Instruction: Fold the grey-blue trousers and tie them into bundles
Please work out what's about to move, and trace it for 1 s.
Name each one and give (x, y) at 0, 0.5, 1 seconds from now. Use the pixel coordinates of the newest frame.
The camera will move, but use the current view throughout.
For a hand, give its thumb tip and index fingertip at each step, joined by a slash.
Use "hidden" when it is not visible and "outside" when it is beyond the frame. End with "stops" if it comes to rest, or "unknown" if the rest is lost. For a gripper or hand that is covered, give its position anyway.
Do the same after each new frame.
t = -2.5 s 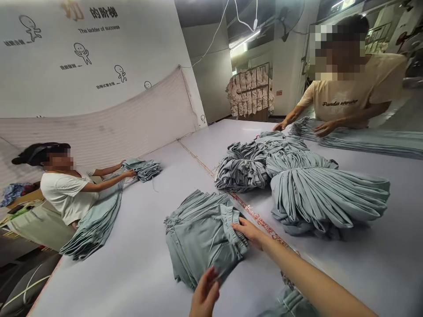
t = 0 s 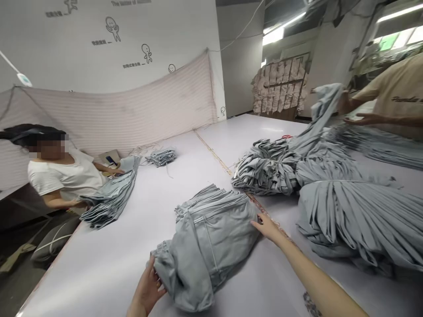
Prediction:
grey-blue trousers: (210, 251) (211, 254) (222, 289)
left hand: (155, 254)/(163, 260) (160, 263)/(164, 262) unknown
right hand: (254, 221)/(256, 215) (255, 222)/(259, 221) (266, 231)/(258, 210)

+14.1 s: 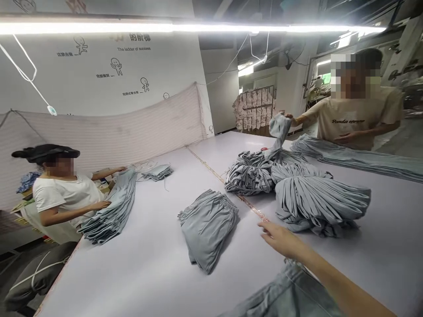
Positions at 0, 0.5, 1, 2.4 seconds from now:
grey-blue trousers: (209, 232) (207, 231) (212, 233) outside
right hand: (264, 237)/(256, 227) (227, 211)/(230, 207) (214, 226)/(213, 220) outside

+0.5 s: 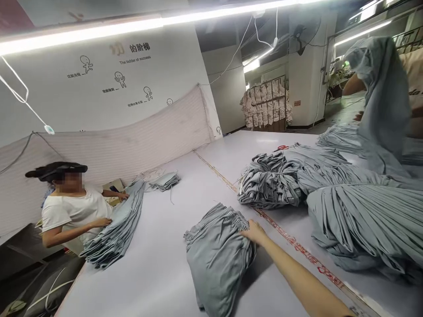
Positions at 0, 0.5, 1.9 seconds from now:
right hand: (243, 231)/(247, 225) (227, 255)/(225, 246) outside

